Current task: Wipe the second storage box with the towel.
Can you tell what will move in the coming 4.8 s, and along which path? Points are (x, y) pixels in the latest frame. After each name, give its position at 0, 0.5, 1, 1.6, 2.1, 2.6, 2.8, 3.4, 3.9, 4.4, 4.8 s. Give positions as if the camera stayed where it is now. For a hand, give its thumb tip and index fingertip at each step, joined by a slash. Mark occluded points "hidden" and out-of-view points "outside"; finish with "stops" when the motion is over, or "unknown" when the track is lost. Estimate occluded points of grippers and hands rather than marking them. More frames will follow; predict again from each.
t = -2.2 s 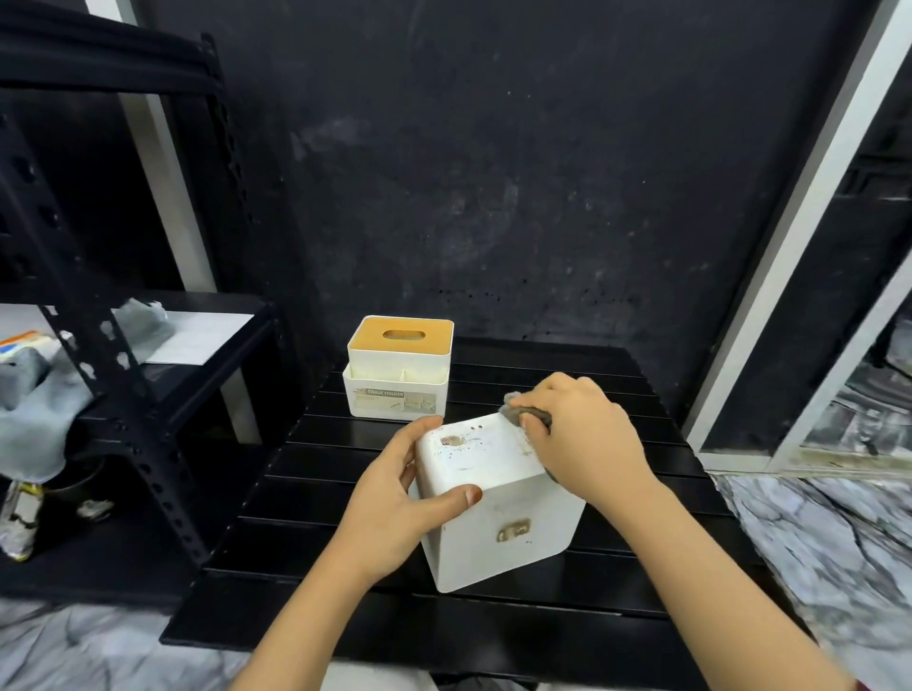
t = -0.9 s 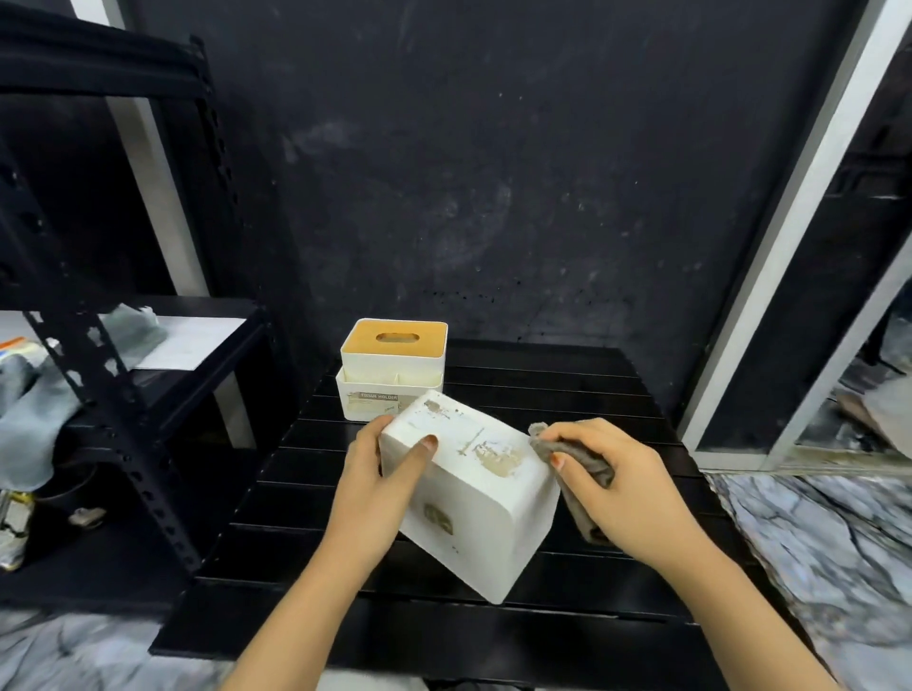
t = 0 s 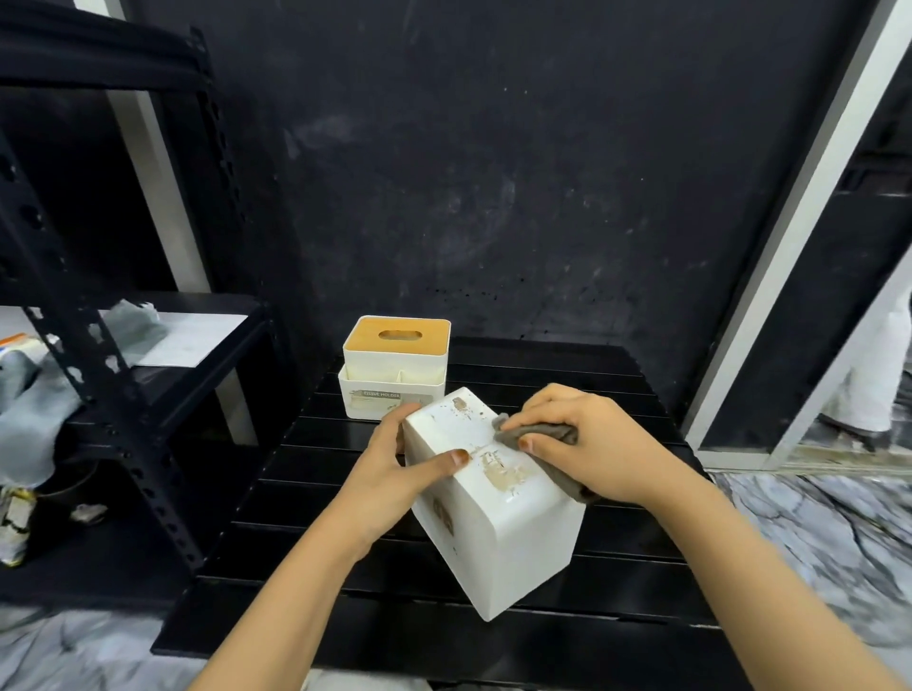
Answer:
white storage box with wooden lid: (493, 502) (512, 512) (521, 528) (504, 514) (508, 517) (512, 519) (507, 524) (500, 526) (504, 516) stops
gray-brown towel: (549, 445) (517, 408) (557, 440) (584, 432) (581, 428) (565, 414) (521, 425) (513, 444) (590, 492) (587, 473) (583, 470)
left hand: (470, 453)/(435, 404) (486, 458)/(452, 399) (527, 497)/(483, 414) (471, 444)/(471, 427) (474, 457)/(467, 425) (478, 454)/(469, 422) (477, 454)/(469, 422) (474, 451)/(467, 422) (477, 451)/(470, 420) (499, 450)/(473, 416) (495, 452)/(473, 418)
right hand: (517, 437)/(493, 426) (501, 404)/(478, 397) (534, 431)/(509, 424) (566, 409)/(545, 395) (560, 401)/(539, 393) (545, 404)/(521, 401) (509, 415)/(484, 409) (504, 432)/(476, 419) (566, 491)/(572, 471) (559, 459)/(569, 458) (566, 464)/(562, 436)

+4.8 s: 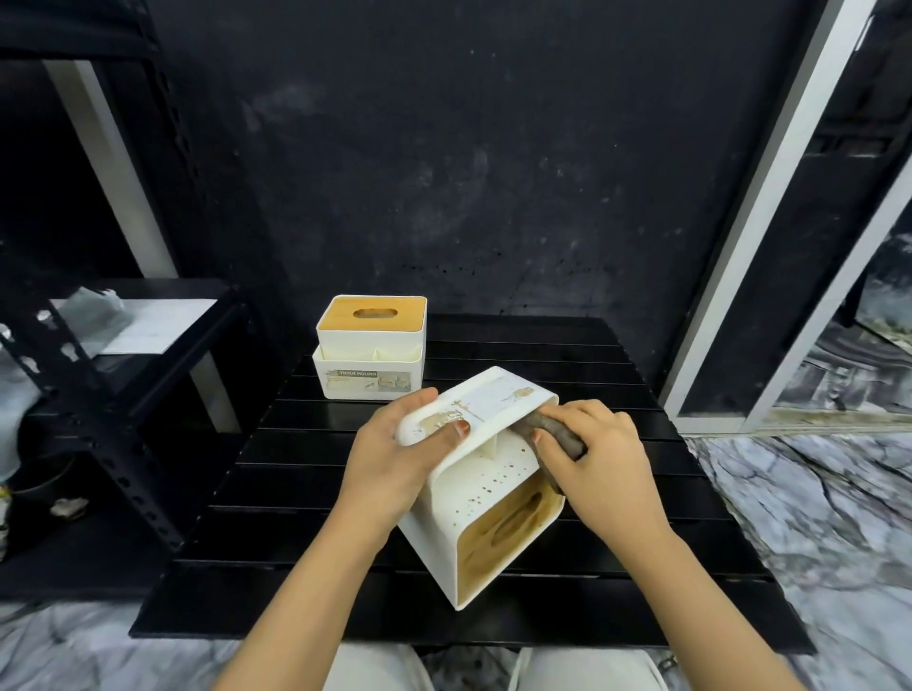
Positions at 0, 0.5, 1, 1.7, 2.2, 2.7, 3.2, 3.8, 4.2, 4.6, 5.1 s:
gray-brown towel: (554, 436) (544, 437) (549, 431) (560, 467) (500, 497) (483, 507) (487, 514) (496, 523) (541, 488) (567, 447) (575, 454)
left hand: (465, 422)/(443, 390) (466, 422)/(438, 389) (469, 423)/(438, 394) (468, 422)/(439, 395) (460, 423)/(433, 393) (461, 425)/(432, 394) (461, 426)/(430, 396) (456, 423)/(436, 394) (452, 431)/(436, 398) (491, 500)/(472, 419) (477, 437)/(472, 427)
right hand: (537, 430)/(534, 404) (529, 432)/(524, 405) (537, 424)/(530, 401) (553, 466)/(542, 439) (482, 493)/(469, 466) (460, 503)/(449, 477) (460, 517)/(449, 483) (478, 540)/(463, 490) (518, 499)/(515, 460) (549, 452)/(551, 425) (558, 431)/(550, 402)

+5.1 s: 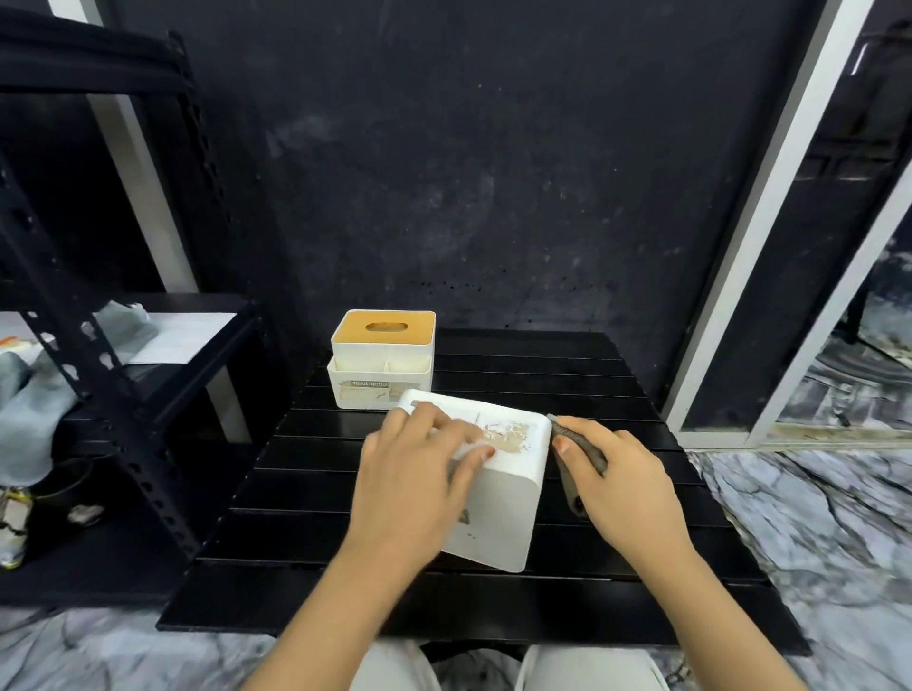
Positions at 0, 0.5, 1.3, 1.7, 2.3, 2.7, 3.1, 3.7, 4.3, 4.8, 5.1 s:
white storage box with wooden lid: (480, 480) (467, 485) (470, 462) (477, 481) (474, 485) (475, 479) (469, 489) (464, 499) (467, 502) (465, 500) (476, 487)
gray-brown towel: (577, 459) (570, 452) (574, 471) (588, 517) (598, 502) (540, 440) (527, 466) (531, 449) (526, 477) (541, 432) (554, 464)
left hand: (486, 440)/(481, 432) (431, 425)/(406, 385) (414, 478)/(403, 442) (419, 543)/(408, 506) (419, 481)/(388, 440) (481, 459)/(421, 403) (470, 477)/(404, 410) (474, 480)/(407, 411) (478, 484)/(409, 411) (472, 481)/(423, 411) (446, 455)/(414, 406)
right hand: (561, 436)/(554, 410) (517, 438)/(534, 417) (532, 481)/(540, 432) (550, 526)/(551, 494) (581, 476)/(573, 451) (529, 441)/(515, 429) (517, 467)/(497, 451) (522, 447)/(507, 435) (515, 476)/(494, 462) (532, 439)/(516, 429) (545, 465)/(525, 452)

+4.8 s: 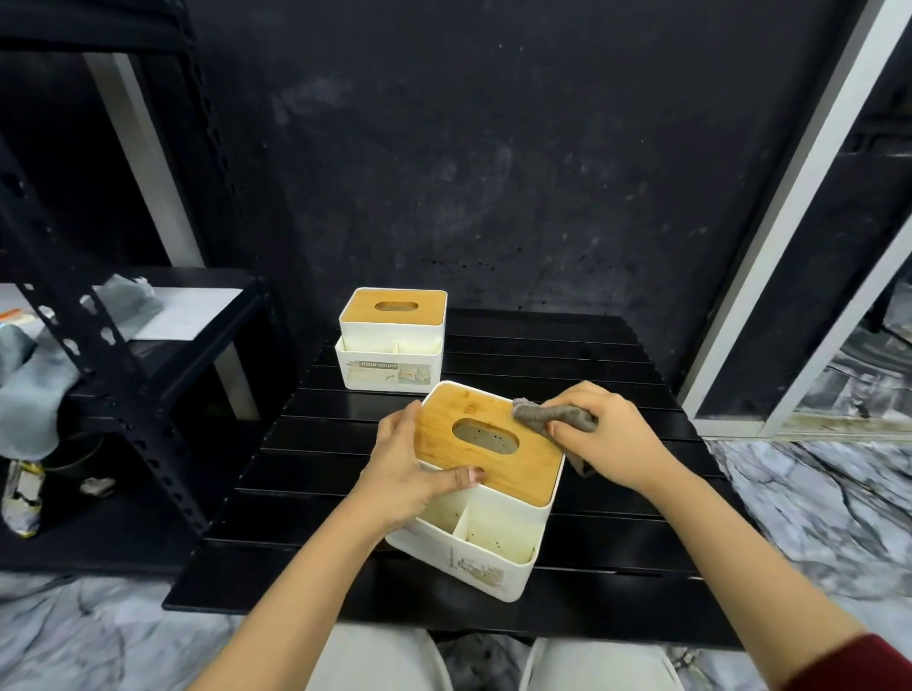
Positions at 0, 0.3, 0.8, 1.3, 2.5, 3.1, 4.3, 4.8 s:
white storage box with wooden lid: (477, 489) (489, 475) (488, 472) (492, 469) (494, 471) (467, 468) (483, 478) (480, 477)
gray-brown towel: (559, 420) (573, 455) (558, 473) (525, 389) (528, 388) (558, 423) (540, 435) (529, 412)
left hand: (485, 469)/(435, 395) (459, 441)/(426, 390) (523, 468)/(455, 394) (518, 473)/(443, 395) (516, 473)/(446, 392) (443, 454)/(436, 406) (478, 463)/(434, 401) (479, 465)/(437, 402)
right hand: (548, 427)/(532, 416) (563, 455)/(542, 441) (551, 477)/(528, 460) (521, 388)/(504, 379) (523, 391)/(514, 383) (546, 427)/(534, 415) (536, 438)/(514, 428) (525, 413)/(508, 412)

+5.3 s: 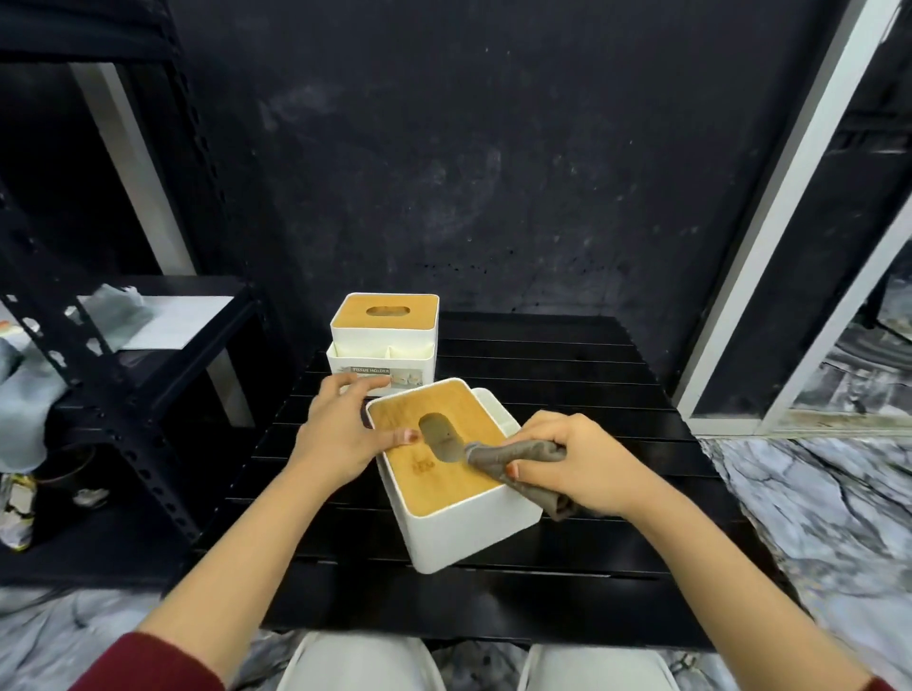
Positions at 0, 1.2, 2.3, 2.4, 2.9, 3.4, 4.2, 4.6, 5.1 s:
white storage box with wooden lid: (456, 474) (470, 477) (471, 481) (475, 483) (485, 499) (504, 490) stops
gray-brown towel: (522, 462) (502, 455) (514, 402) (528, 413) (548, 434) (575, 454) (605, 458) (636, 519) (634, 519)
left hand: (419, 433)/(387, 375) (461, 462)/(415, 400) (445, 461)/(451, 410) (440, 446)/(444, 408) (463, 464)/(419, 422) (476, 452)/(454, 399) (478, 447)/(462, 396) stops
right hand: (508, 470)/(490, 460) (497, 456)/(473, 440) (508, 408)/(503, 402) (524, 415)/(518, 412) (543, 430)/(536, 425) (566, 449)/(559, 442) (592, 455)/(578, 436) (632, 521)/(623, 499) (626, 519)/(623, 490)

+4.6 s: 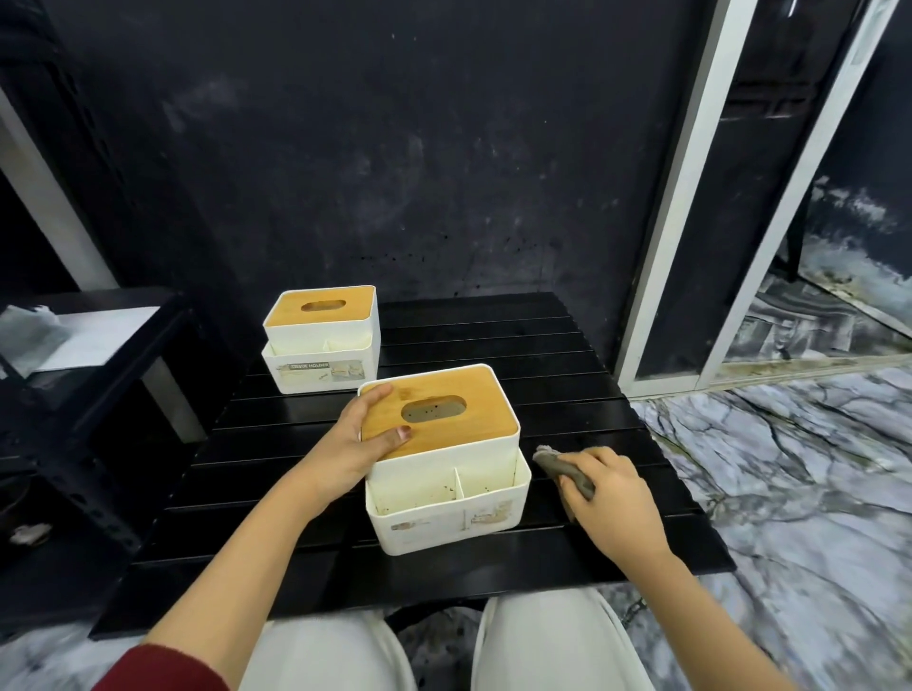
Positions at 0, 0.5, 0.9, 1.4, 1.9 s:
white storage box with wooden lid: (445, 459) (444, 460) (442, 458) (454, 430) (486, 350)
left hand: (411, 424)/(396, 380) (411, 424)/(396, 380) (409, 499)/(388, 426) (421, 477)/(399, 409) (457, 374)/(443, 326)
right hand: (563, 476)/(554, 458) (557, 475)/(555, 449) (500, 491)/(496, 418) (508, 460)/(508, 395) (530, 371)/(529, 329)

